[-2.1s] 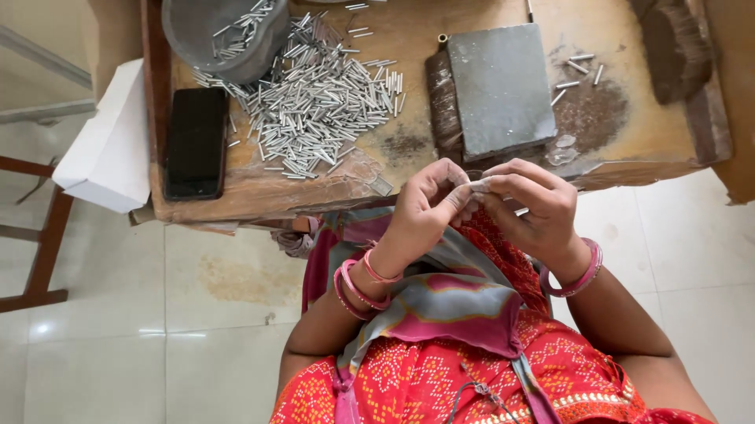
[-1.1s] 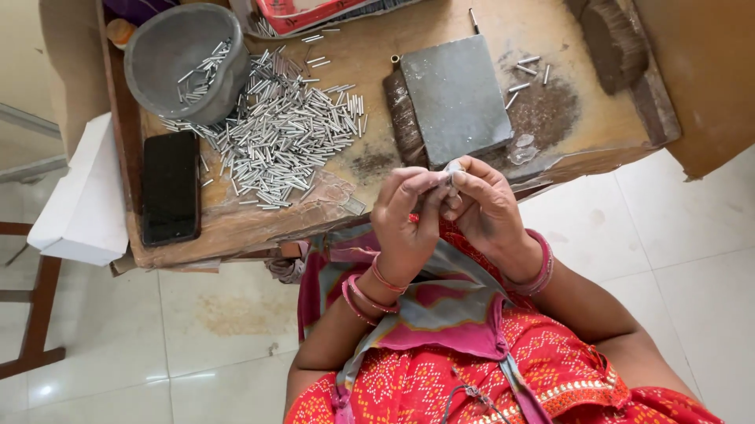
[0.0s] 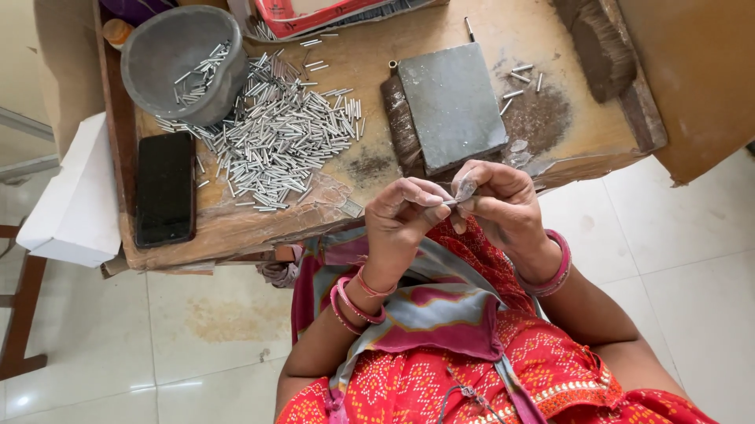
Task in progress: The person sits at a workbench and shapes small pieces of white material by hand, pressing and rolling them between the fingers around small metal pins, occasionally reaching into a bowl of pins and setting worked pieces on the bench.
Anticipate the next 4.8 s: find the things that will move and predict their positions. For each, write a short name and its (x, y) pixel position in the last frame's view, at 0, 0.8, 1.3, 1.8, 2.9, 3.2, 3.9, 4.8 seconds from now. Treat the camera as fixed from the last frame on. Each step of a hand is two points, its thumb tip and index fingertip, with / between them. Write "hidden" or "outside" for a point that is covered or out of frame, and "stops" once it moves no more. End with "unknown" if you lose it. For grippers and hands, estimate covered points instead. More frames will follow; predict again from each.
small silver metal pin: (451, 203) (449, 202) (447, 208) (449, 204) (482, 92) stops
left hand: (445, 210)/(432, 203) (439, 206)/(427, 203) (442, 210)/(433, 211) (444, 206)/(439, 209) (402, 194)/(382, 145) (403, 195)/(381, 147) (399, 167)/(399, 152) (426, 194)/(420, 189)
right hand: (470, 201)/(469, 198) (463, 208)/(460, 189) (460, 210)/(470, 203) (462, 203)/(465, 194) (413, 168)/(411, 159) (410, 162)/(407, 152) (413, 166)/(412, 153) (438, 215)/(436, 199)

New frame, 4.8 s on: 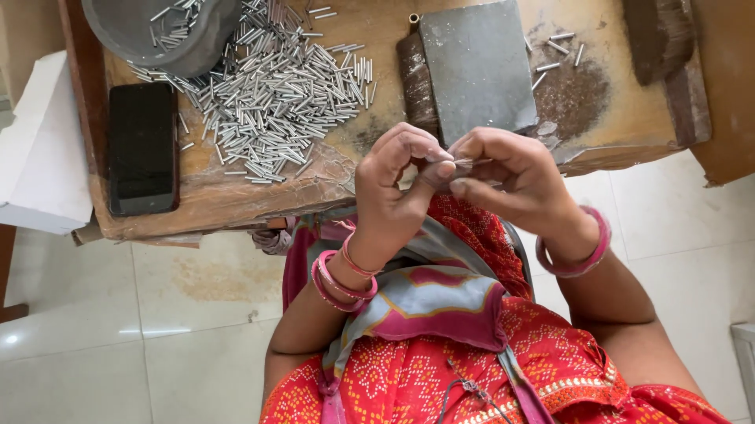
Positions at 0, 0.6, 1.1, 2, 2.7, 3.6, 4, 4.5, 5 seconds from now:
small silver metal pin: hidden hidden (396, 136) (456, 189) (470, 190) (478, 193) (477, 191) (469, 185) (568, 81)
left hand: (445, 163)/(440, 158) (327, 151)/(339, 126) (389, 137)/(390, 133) (450, 204)/(464, 194) (462, 197)/(450, 193) (464, 197)/(456, 195) (470, 199)/(456, 191) (462, 185)/(453, 190) (447, 178)/(429, 124)
right hand: (457, 188)/(456, 169) (468, 168)/(473, 159) (467, 165)/(471, 159) (481, 204)/(475, 192) (486, 188)/(488, 183) (491, 193)/(500, 183) (486, 190)/(500, 182) (472, 187)/(482, 179) (578, 67)/(603, 65)

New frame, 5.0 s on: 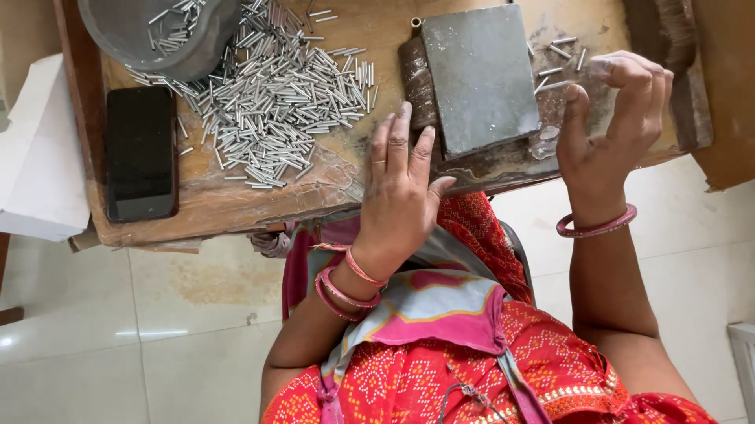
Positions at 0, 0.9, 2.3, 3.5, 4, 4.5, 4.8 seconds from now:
small silver metal pin: hidden hidden (407, 164) (465, 172) (455, 176) (468, 184) (465, 183)
left hand: (447, 181)/(430, 128) (419, 149)/(422, 123) (405, 171)/(403, 169) (451, 175)/(460, 167) (451, 189)/(467, 186) (460, 195)/(447, 188) (460, 192)/(447, 187)
right hand: (577, 73)/(602, 72) (435, 145)/(435, 129) (464, 174)/(466, 166) (479, 165)/(470, 163) (482, 194)/(479, 184) (490, 184)/(490, 181) (484, 182)/(486, 174)

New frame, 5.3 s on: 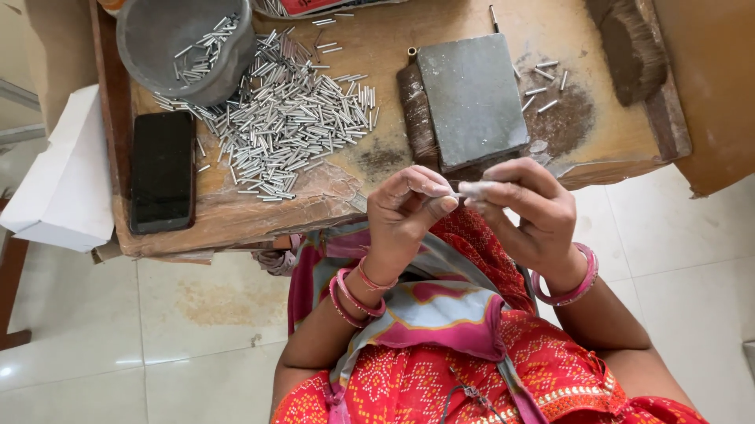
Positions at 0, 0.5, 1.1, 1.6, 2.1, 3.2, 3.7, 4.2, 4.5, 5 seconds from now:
small silver metal pin: (459, 196) (461, 196) (466, 203) (470, 209) (466, 189) hidden hidden hidden hidden (520, 89)
left hand: (452, 202)/(439, 196) (454, 201)/(442, 197) (455, 204)/(445, 204) (462, 206)/(455, 209) (459, 188)/(450, 199) (399, 170)/(395, 145) (400, 161)/(391, 137) (409, 168)/(402, 145) (400, 159)/(403, 147) (404, 191)/(392, 124)
right hand: (476, 201)/(475, 185) (475, 197)/(481, 187) (471, 205)/(488, 198) (479, 212)/(495, 204) (472, 192)/(474, 182) unknown

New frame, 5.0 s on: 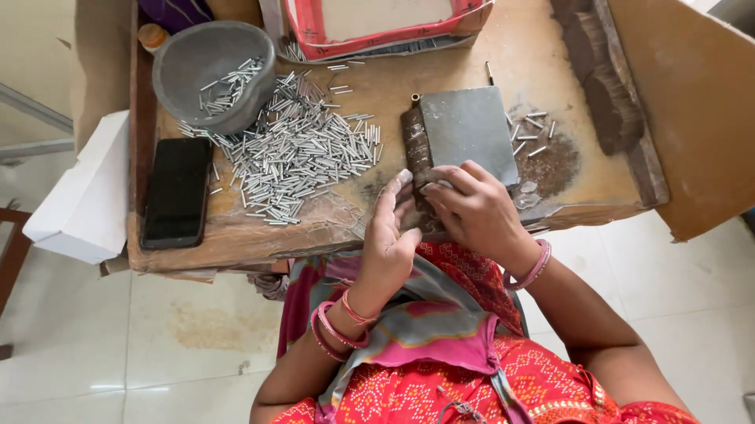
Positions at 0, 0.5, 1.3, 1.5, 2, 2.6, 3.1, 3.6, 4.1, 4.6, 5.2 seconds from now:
small silver metal pin: hidden hidden hidden hidden hidden hidden hidden hidden (456, 229) (460, 245) (465, 243)
left hand: (415, 232)/(407, 172) (425, 204)/(425, 165) (430, 209)/(428, 199) (427, 206)/(423, 181) (412, 199)/(410, 186) (454, 266)/(458, 257) (455, 254)/(451, 249) (339, 211)/(339, 202) (448, 231)/(453, 224) (452, 247)/(457, 239) (460, 250)/(450, 245)
right hand: (437, 205)/(428, 191) (444, 200)/(442, 188) (442, 203)/(444, 195) (462, 231)/(464, 227) (464, 250)/(464, 246) (474, 264)/(469, 259) (463, 257)/(465, 245) (476, 240)/(479, 233) (472, 232)/(467, 229) (472, 243)/(463, 235) (486, 246)/(488, 245)

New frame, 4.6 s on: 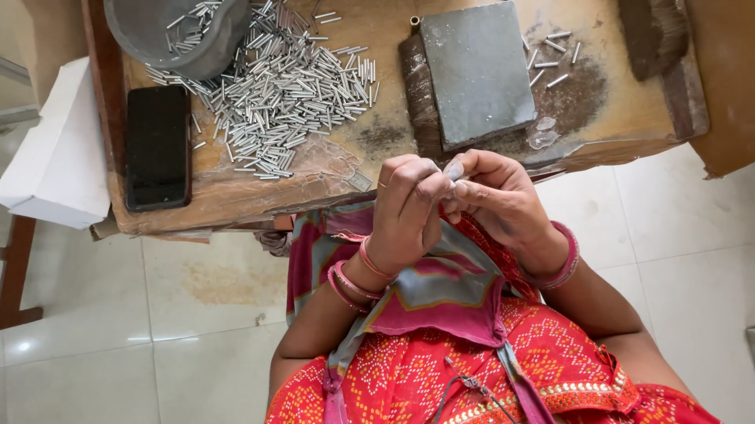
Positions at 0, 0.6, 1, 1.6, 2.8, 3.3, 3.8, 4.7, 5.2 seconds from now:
small silver metal pin: (452, 185) (458, 182) (461, 186) (460, 185) (465, 193) (458, 186) (537, 103) (538, 66) (538, 66)
left hand: (443, 188)/(448, 177) (452, 191)/(440, 186) (454, 193)/(443, 190) (455, 193)/(442, 189) (455, 192)/(447, 194) (452, 184)/(441, 190) (435, 164)/(423, 119) (407, 153)/(419, 125) (422, 144)/(423, 133)
right hand: (466, 183)/(456, 175) (481, 184)/(484, 183) (480, 186)/(480, 179) (464, 189)/(467, 165) (471, 193)/(481, 185) (460, 184)/(470, 185) (549, 103)/(556, 105) (435, 142)/(434, 131) (440, 137)/(445, 124)

